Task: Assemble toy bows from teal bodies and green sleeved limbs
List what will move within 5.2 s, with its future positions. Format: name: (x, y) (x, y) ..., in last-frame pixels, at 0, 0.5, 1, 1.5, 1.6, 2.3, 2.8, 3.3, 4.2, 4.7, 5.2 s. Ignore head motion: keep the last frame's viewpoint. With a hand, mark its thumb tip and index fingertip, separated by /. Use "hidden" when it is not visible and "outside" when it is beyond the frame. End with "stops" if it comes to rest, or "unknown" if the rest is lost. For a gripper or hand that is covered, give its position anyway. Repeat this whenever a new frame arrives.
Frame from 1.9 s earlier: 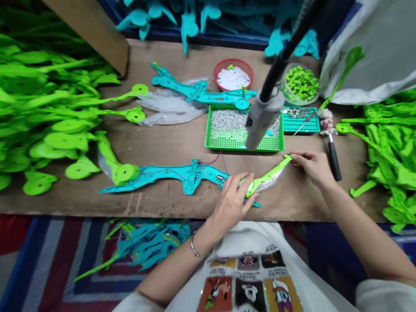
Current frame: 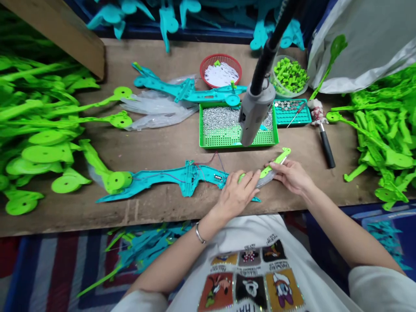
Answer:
green sleeved limb: (268, 171) (268, 171) (269, 172) (270, 173) (270, 174) (268, 173) (263, 173) (254, 171) (253, 172) (254, 171) (246, 176)
gray hanging electric screwdriver: (255, 113) (255, 113) (255, 113) (255, 113) (255, 113) (255, 113) (255, 113) (255, 113) (272, 104) (267, 101) (273, 169)
left hand: (256, 190)/(259, 172) (258, 193)/(257, 167) (249, 190)/(245, 180) (246, 197)/(245, 186) (246, 197)/(245, 186) (245, 186)/(245, 182) (241, 185)/(242, 183) (237, 174)/(238, 170) (250, 199)/(239, 171) stops
right hand: (271, 163)/(272, 163) (262, 170)/(265, 169) (263, 173)/(267, 167) (263, 174)/(268, 168) (263, 174)/(267, 168) (253, 181)/(258, 174) (244, 187)/(248, 185) (263, 153)/(269, 136) (244, 108)/(251, 105) (240, 106)/(247, 104) (241, 175)/(244, 162)

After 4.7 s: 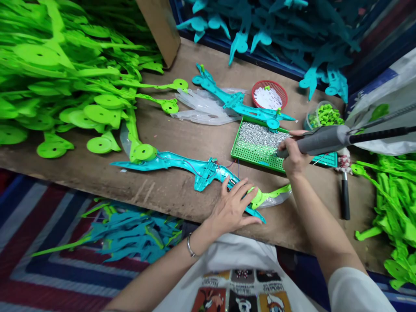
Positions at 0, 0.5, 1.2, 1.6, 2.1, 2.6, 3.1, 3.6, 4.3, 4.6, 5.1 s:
green sleeved limb: (273, 196) (264, 198) (263, 199) (257, 196) (273, 195) (274, 195) (275, 195) (271, 196) (276, 194) stops
gray hanging electric screwdriver: (318, 141) (325, 215) hidden hidden (334, 159) (330, 149) (352, 203) (340, 189) (336, 147) (379, 160) (383, 184)
right hand: (288, 136)/(293, 135) (281, 202)/(286, 190) unknown

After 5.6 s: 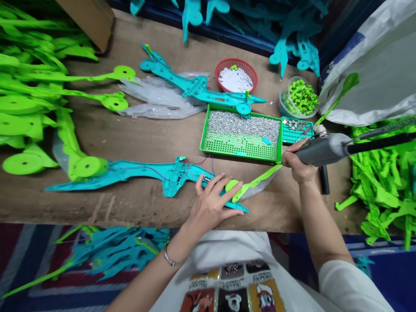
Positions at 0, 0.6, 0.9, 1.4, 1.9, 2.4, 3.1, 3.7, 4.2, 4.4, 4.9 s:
teal bow body with wires: (173, 176) (173, 176) (173, 176) (199, 190) (207, 201) (200, 208) (208, 207) (211, 203) (209, 200) stops
green sleeved limb: (257, 182) (261, 187) (266, 194) (277, 190) (285, 185) (276, 196) (281, 193) stops
green sleeved limb: (68, 146) (68, 146) (68, 146) (88, 171) (94, 195) (90, 195) (93, 194) stops
gray hanging electric screwdriver: (326, 151) (299, 142) (296, 137) (279, 134) stops
left hand: (242, 211)/(242, 185) (255, 217)/(250, 184) (246, 213)/(251, 192) (198, 185)/(199, 171) (212, 184)/(214, 174) (214, 201)/(212, 184) (231, 182)/(237, 178) (213, 193)/(220, 189) (213, 214)/(217, 201) (218, 209)/(216, 204) (207, 211)/(214, 206)

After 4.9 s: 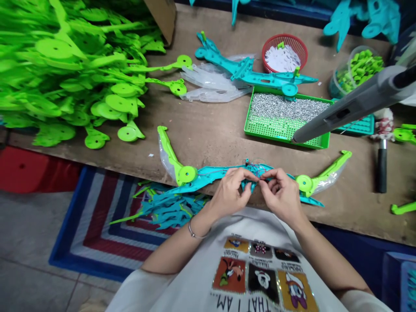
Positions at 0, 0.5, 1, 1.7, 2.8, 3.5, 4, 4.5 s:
left hand: (249, 185)/(257, 181) (248, 174)/(266, 164) (251, 175)/(252, 175) (261, 182)/(262, 184) (261, 178)/(264, 175) (260, 189)/(263, 174) (260, 189)/(261, 175) (259, 194)/(260, 176)
right hand: (262, 182)/(263, 178) (262, 183)/(264, 169) (269, 173)/(266, 171) (265, 171)/(263, 164) (272, 171)/(264, 169) (270, 169)/(263, 165) (263, 168)/(259, 167) (264, 167)/(258, 168)

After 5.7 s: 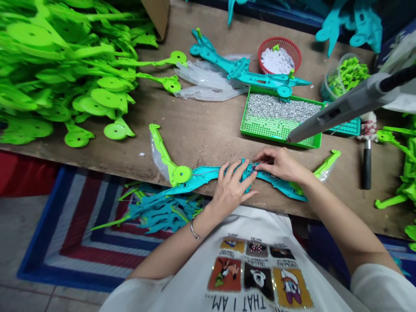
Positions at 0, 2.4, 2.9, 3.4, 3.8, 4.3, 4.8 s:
teal bow body with wires: (247, 173) (248, 168) (250, 165) (250, 167) (254, 165) (251, 167) (244, 164)
green sleeved limb: (162, 156) (170, 149) stops
teal bow body cover: (239, 70) hidden hidden (327, 178) (311, 171) (278, 155) (264, 164)
left hand: (255, 191)/(257, 174) (258, 183)/(262, 170) (258, 179)/(265, 168) (257, 181)/(263, 170) (262, 181)/(268, 170) (262, 181)/(268, 170) (264, 183)/(262, 174)

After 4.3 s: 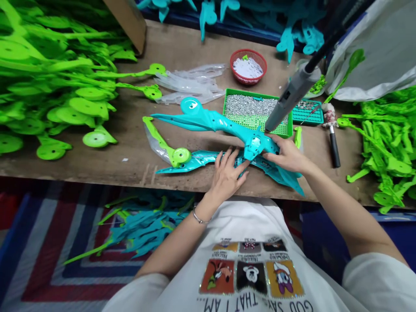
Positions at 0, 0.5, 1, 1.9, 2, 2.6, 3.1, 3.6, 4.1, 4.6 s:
green sleeved limb: (297, 143) (297, 143) (297, 143) (297, 143) (297, 143) (297, 143) (295, 152) (300, 153) (301, 148) (292, 146)
green sleeved limb: (159, 143) (159, 143) (159, 143) (155, 145) (161, 142) (168, 134) (170, 136) (171, 133) (177, 132) (181, 130)
teal bow body cover: (255, 143) (246, 153) (245, 160) (242, 163) (242, 163) (238, 164) (238, 165) (241, 165) (239, 158) (233, 157)
left hand: (246, 172)/(250, 161) (248, 173)/(246, 166) (250, 178)/(245, 168) (152, 155)/(153, 155) (165, 151)/(160, 148) (243, 157)/(243, 144) (243, 165)/(243, 147) (253, 163)/(250, 154) (287, 155)/(270, 162) (295, 155)/(272, 163)
right hand: (265, 154)/(262, 135) (257, 161)/(249, 141) (255, 165)/(248, 148) (253, 167)/(246, 150) (253, 167)/(246, 150) (253, 172)/(250, 156) (242, 174)/(242, 170) (239, 170)/(239, 170) (266, 174)/(263, 171) (293, 174)/(288, 175)

